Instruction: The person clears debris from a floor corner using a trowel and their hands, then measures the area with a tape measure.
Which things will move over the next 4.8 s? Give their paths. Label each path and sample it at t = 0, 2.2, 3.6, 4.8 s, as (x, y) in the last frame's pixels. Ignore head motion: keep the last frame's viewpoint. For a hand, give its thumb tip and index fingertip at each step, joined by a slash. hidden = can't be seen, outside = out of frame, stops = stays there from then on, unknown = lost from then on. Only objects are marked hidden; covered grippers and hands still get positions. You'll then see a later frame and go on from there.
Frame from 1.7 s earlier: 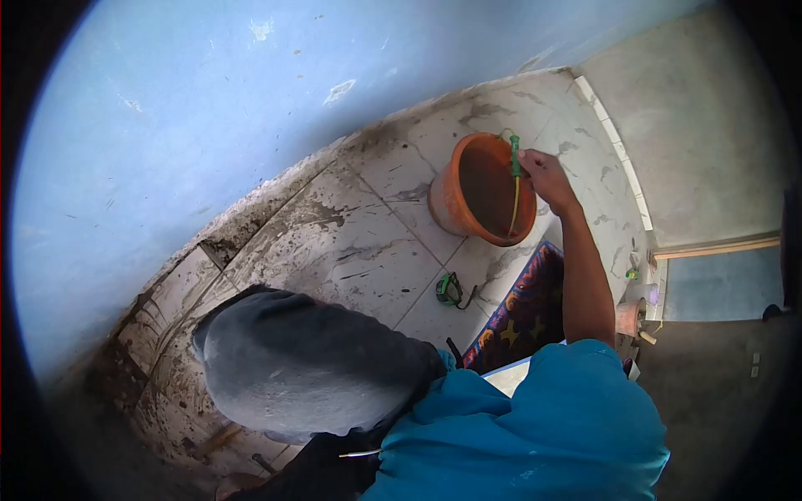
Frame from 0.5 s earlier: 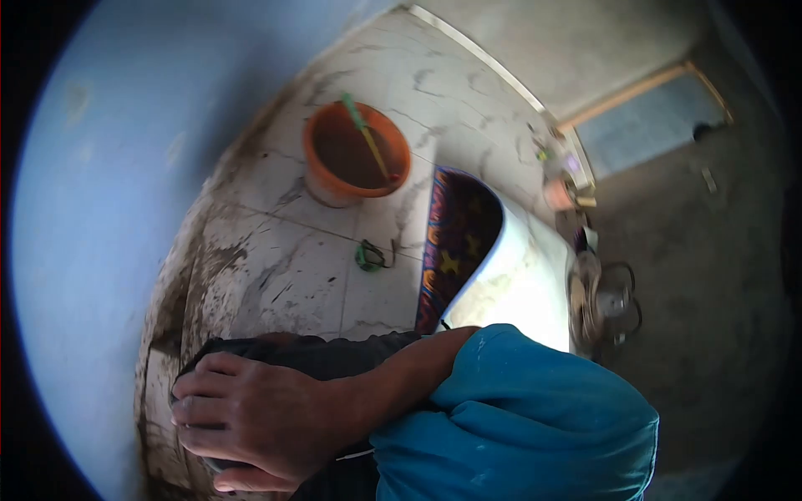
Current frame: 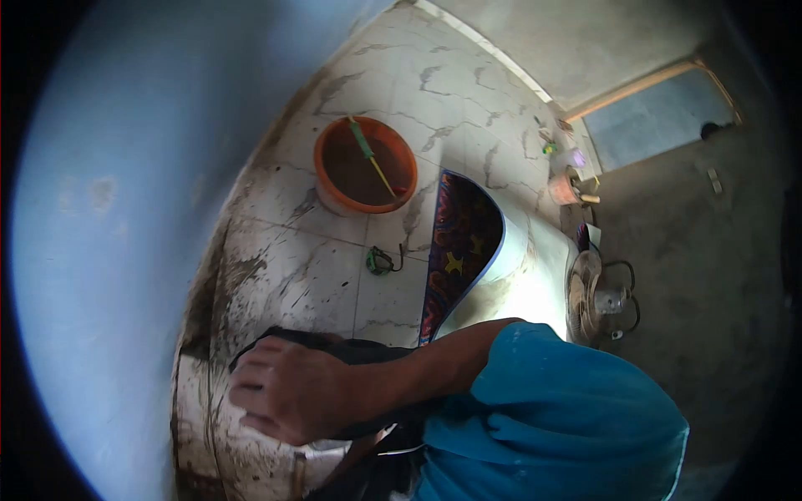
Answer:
metal trowel with wooden handle: hidden (638, 132) (603, 175) (600, 189)

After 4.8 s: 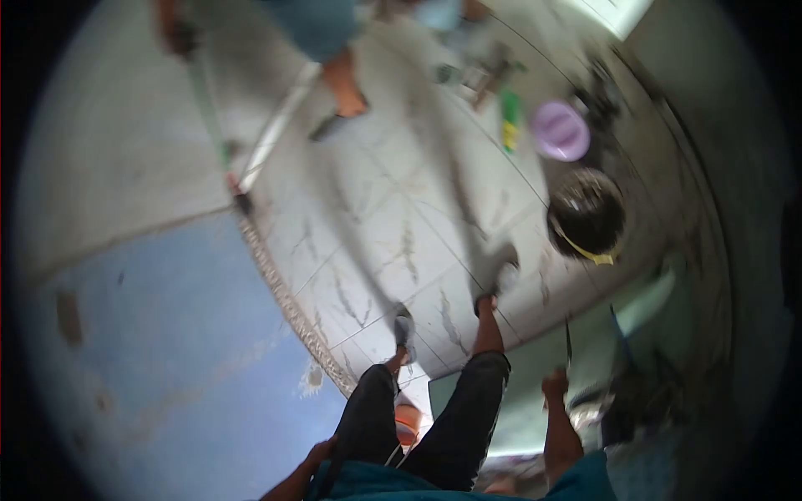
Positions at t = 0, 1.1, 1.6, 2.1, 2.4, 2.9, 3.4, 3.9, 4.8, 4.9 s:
metal trowel with wooden handle: (568, 357) (296, 382) (276, 429) (341, 498) outside outside outside (454, 486) stops
left hand: (333, 436)/(343, 445) (387, 498)/(397, 491) (377, 487)/(381, 481) outside/(420, 499) outside outside outside outside stops
right hand: (549, 375)/(555, 368) (306, 413)/(304, 409) (281, 431)/(280, 430) (341, 491)/(339, 488) (357, 499)/(355, 498) outside outside (459, 483)/(458, 481) stops

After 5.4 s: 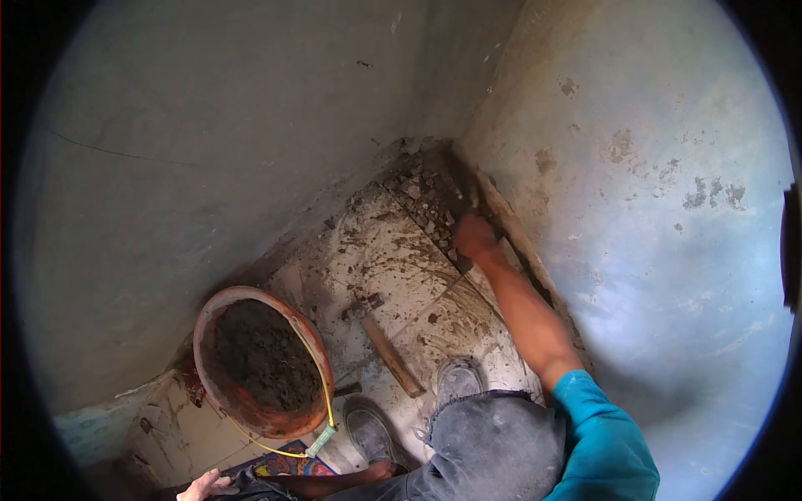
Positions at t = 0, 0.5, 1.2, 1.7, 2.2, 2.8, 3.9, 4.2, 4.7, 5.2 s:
metal trowel with wooden handle: (465, 207) (457, 205) (456, 202) (461, 201) (481, 218) (463, 228) (455, 210) (442, 212) (458, 199) (443, 210)
left hand: outside/(216, 471) outside/(215, 471) outside/(215, 470) outside/(217, 471) outside/(217, 482) outside/(224, 493) outside/(223, 491) stops
right hand: (460, 233)/(471, 220) (459, 233)/(465, 220) (460, 236)/(469, 219) (460, 234)/(466, 219) (484, 246)/(491, 237) (462, 252)/(471, 250) (452, 241)/(456, 238) (453, 241)/(455, 233) (460, 230)/(460, 224) (443, 246)/(446, 241)

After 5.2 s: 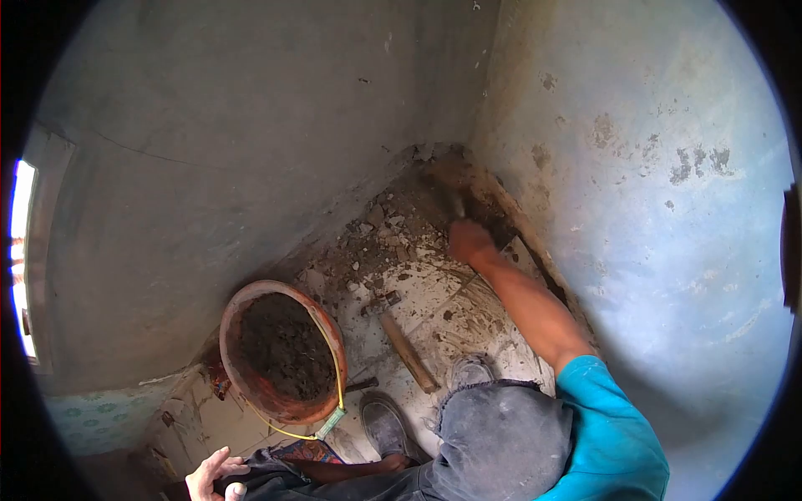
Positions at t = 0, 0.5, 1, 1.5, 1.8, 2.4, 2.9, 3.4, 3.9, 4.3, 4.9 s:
metal trowel with wooden handle: (454, 210) (451, 219) (442, 208) (444, 201) (449, 209) (470, 246) (511, 230) (500, 240) (472, 236) (464, 218) (483, 235)
right hand: (454, 244)/(457, 239) (461, 249)/(466, 241) (459, 237)/(460, 231) (456, 236)/(457, 230) (470, 244)/(472, 236) (472, 280)/(477, 269) (515, 257)/(516, 238) (497, 264)/(507, 247) (485, 265)/(489, 251) (476, 253)/(480, 243) (490, 264)/(494, 250)

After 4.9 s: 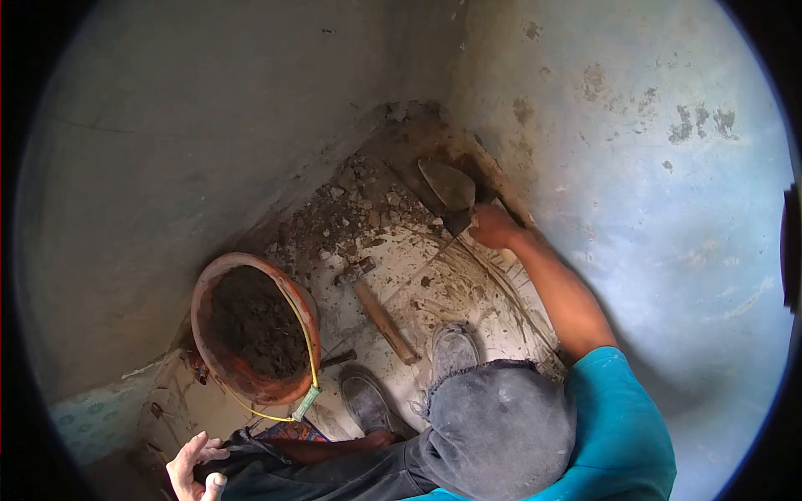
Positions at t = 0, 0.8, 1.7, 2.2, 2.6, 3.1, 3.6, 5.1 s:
metal trowel with wooden handle: (461, 197) (449, 257) (408, 176) (414, 173) (439, 161) (429, 169) (421, 172) (381, 197)
left hand: (225, 476)/(206, 434) (223, 477)/(201, 435) (220, 473)/(204, 432) (218, 471)/(201, 432) (205, 465)/(192, 434) (201, 463)/(189, 433) (201, 466)/(189, 435) (210, 473)/(196, 441)
right hand: (469, 227)/(474, 213) (434, 284)/(436, 284) (419, 212)/(419, 204) (426, 202)/(426, 198) (432, 197)/(434, 191) (431, 200)/(437, 184) (432, 204)/(437, 190) (380, 224)/(386, 221)

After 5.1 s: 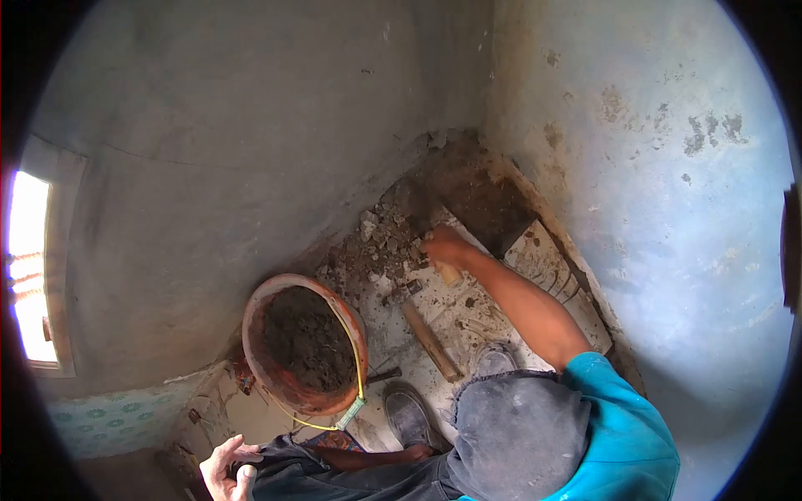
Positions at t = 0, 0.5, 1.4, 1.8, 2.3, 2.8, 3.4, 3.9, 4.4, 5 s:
metal trowel with wooden handle: (426, 223) (429, 217) (542, 275) (549, 297) (500, 267) (526, 252) (530, 222) (529, 229) (529, 229) (521, 229)
left hand: (251, 467)/(240, 439) (251, 465)/(242, 437) (240, 451)/(237, 424) (238, 447)/(236, 418) (235, 452)/(232, 423) (236, 462)/(232, 426) (232, 480)/(225, 442) (232, 476)/(228, 439) (235, 471)/(232, 433) (236, 479)/(229, 437)
right hand: (425, 249)/(431, 246) (435, 251)/(439, 250) (538, 322)/(549, 305) (544, 330)/(560, 315) (514, 311)/(520, 290) (560, 276)/(558, 266) (555, 250)/(558, 246) (547, 250)/(548, 246) (548, 254)/(549, 249) (542, 239)/(542, 231)

